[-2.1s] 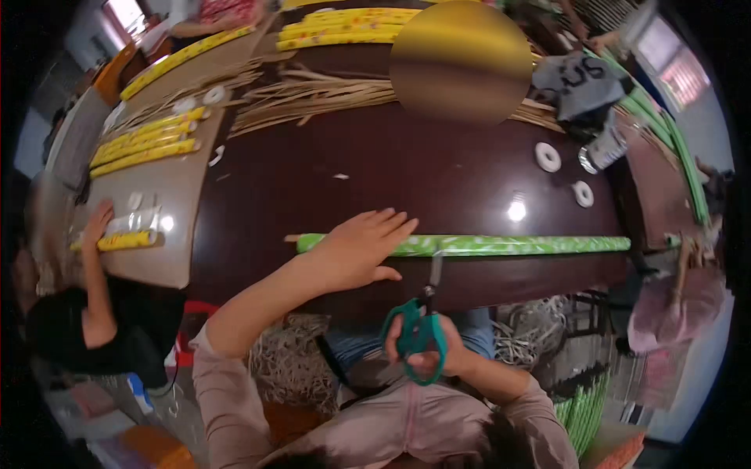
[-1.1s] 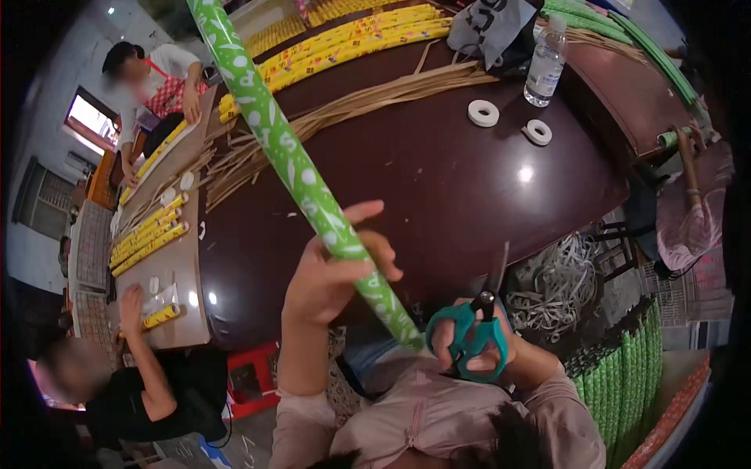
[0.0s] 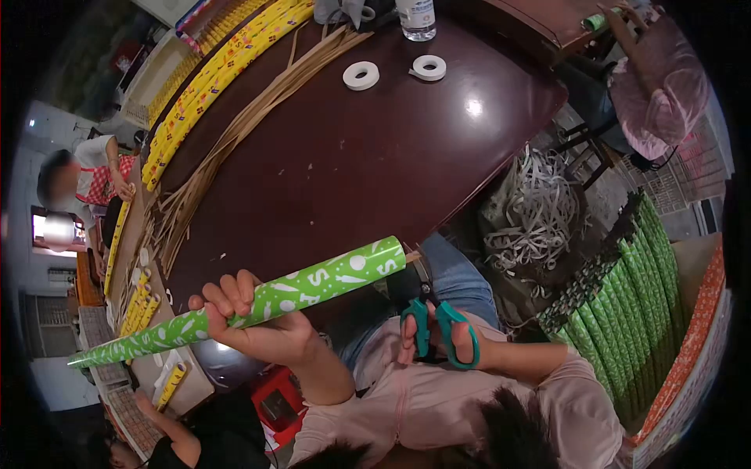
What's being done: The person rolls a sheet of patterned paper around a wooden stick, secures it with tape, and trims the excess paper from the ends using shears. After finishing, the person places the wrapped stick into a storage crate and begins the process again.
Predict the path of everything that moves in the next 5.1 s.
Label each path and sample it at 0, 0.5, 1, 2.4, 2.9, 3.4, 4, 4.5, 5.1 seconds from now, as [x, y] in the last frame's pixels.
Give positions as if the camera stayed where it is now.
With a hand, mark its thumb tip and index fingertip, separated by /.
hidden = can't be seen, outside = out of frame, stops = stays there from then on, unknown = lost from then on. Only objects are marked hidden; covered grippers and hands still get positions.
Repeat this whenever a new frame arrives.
green paper-wrapped stick: [256, 305] [269, 304] [279, 299] [304, 290] [302, 284] [202, 341] [149, 430] [529, 87] [639, 254]
teal-handled shears: [432, 312] [441, 307] [440, 309] [444, 308] [471, 288] [412, 210] [181, 301] [174, 295] [174, 295]
left hand: [203, 303]/[202, 302] [214, 310]/[205, 304] [228, 311]/[212, 304] [262, 293]/[241, 288] [264, 279]/[243, 278] [166, 350]/[158, 339] [191, 401]/[173, 388] [388, 311]/[366, 271] [455, 278]/[462, 258]
right hand: [465, 337]/[407, 330] [467, 317]/[421, 330] [462, 307]/[423, 334] [470, 294]/[438, 333] [502, 268]/[458, 300] [422, 235]/[428, 197] [185, 309]/[182, 301] [486, 202]/[427, 123] [630, 254]/[633, 245]

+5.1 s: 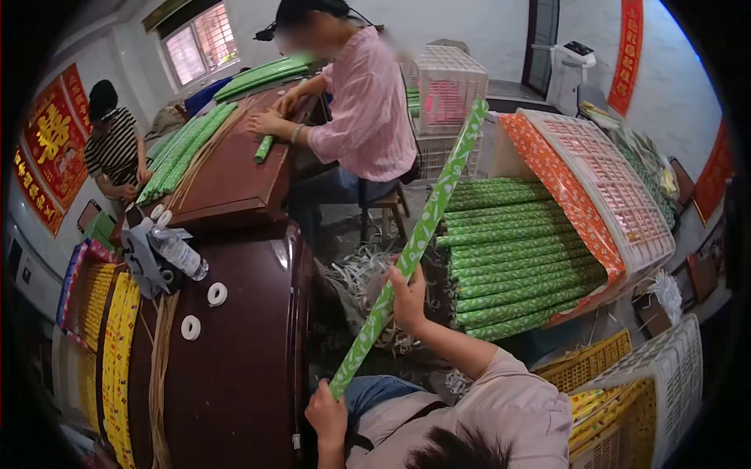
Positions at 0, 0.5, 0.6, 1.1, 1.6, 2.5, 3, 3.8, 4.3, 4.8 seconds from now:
green paper-wrapped stick: [413, 252] [433, 248] [433, 247] [411, 251] [426, 256] [268, 340] [255, 363] [258, 341] [238, 390] [269, 395]
left hand: [337, 395]/[326, 383] [336, 384]/[327, 371] [338, 382]/[328, 372] [347, 383]/[337, 373] [349, 392]/[337, 379] outside/[226, 468] outside outside outside/[221, 464] [194, 448]/[185, 438]
right hand: [390, 271]/[392, 261] [412, 260]/[413, 252] [411, 261]/[413, 253] [423, 253]/[410, 245] [451, 226]/[428, 227] [274, 317]/[261, 313] [255, 339]/[252, 327] [271, 294]/[267, 296] [287, 281]/[256, 273] [366, 311]/[350, 292]

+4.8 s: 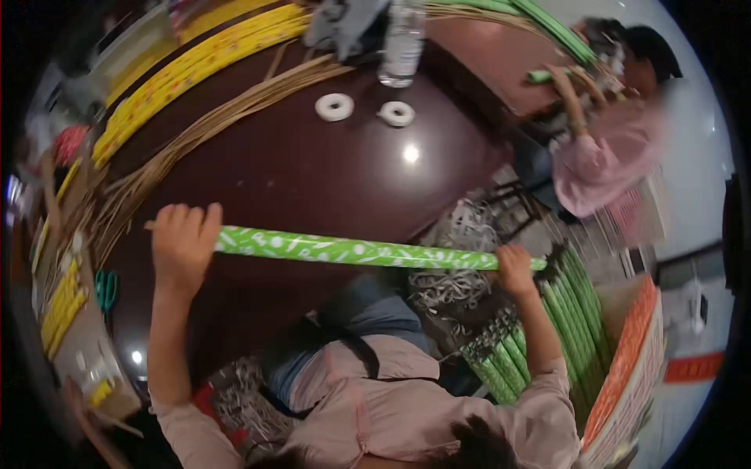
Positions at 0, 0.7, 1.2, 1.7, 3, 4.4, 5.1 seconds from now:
green paper-wrapped stick: [358, 252] [527, 333] [539, 362] [565, 337] hidden hidden hidden
left hand: [208, 221]/[212, 203] [362, 221]/[394, 217] [359, 224]/[384, 214] [470, 326]/[494, 297] outside [56, 375]/[48, 348] [108, 290]/[102, 293]
right hand: [484, 274]/[493, 249] [485, 363]/[483, 364] [536, 346]/[524, 354] [575, 331]/[561, 333] [179, 284]/[159, 280] [171, 309]/[155, 308] [171, 309]/[157, 308]

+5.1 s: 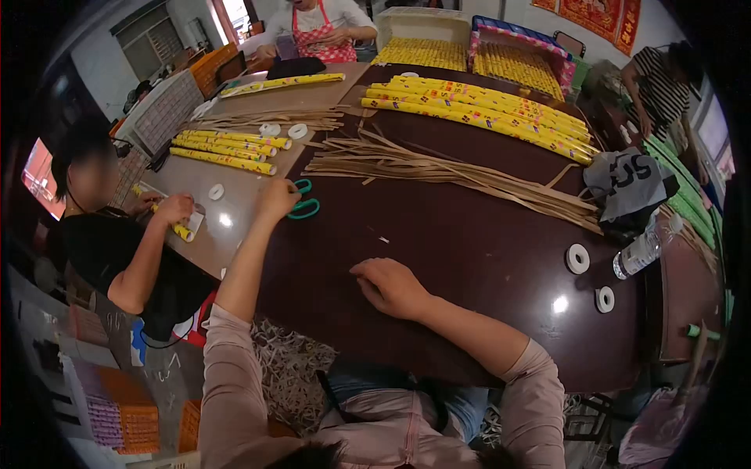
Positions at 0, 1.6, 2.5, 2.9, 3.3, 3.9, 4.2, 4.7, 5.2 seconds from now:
teal-handled shears: [296, 202] [276, 191] stops
left hand: [300, 196]/[291, 191] [534, 345]/[542, 345] [530, 346]/[532, 351] [556, 355]/[559, 357] unknown

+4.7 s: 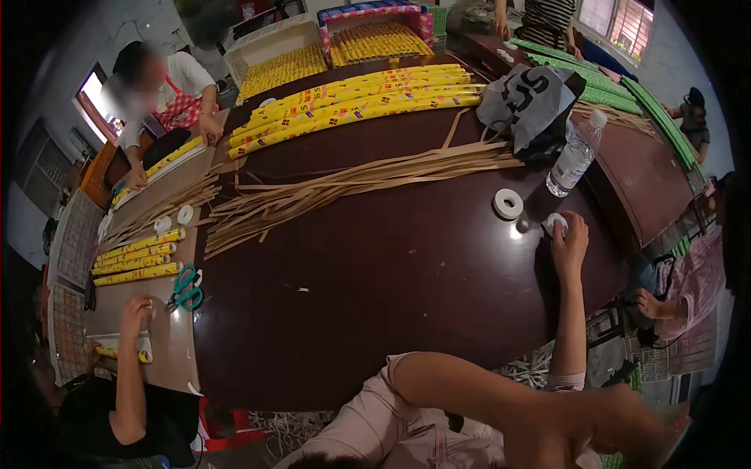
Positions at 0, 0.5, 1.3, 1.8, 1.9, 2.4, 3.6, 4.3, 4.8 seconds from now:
smaller white tape roll: [556, 225] [546, 216] [528, 200] [534, 202] [535, 201] hidden hidden hidden hidden
right hand: [558, 223]/[562, 215] [545, 218]/[552, 212] [522, 193]/[533, 182] [528, 191]/[538, 181] stops

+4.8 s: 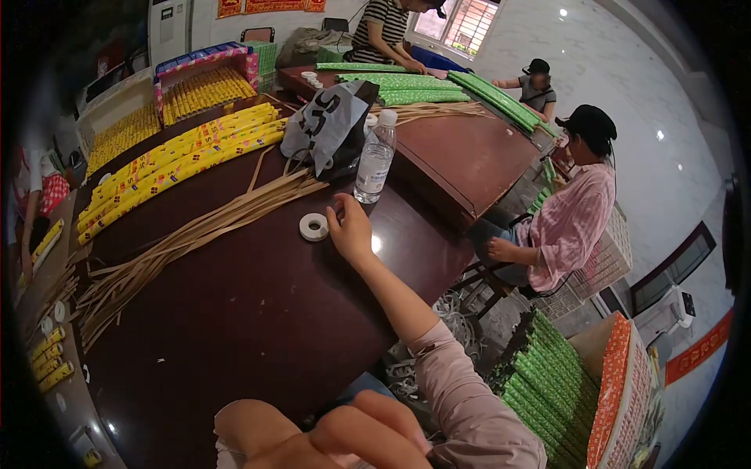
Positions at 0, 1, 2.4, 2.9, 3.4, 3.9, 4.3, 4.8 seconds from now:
bundle of green patterned paper sheets: hidden hidden [362, 251] [274, 309] [206, 263] [211, 248] [211, 260] [204, 258]

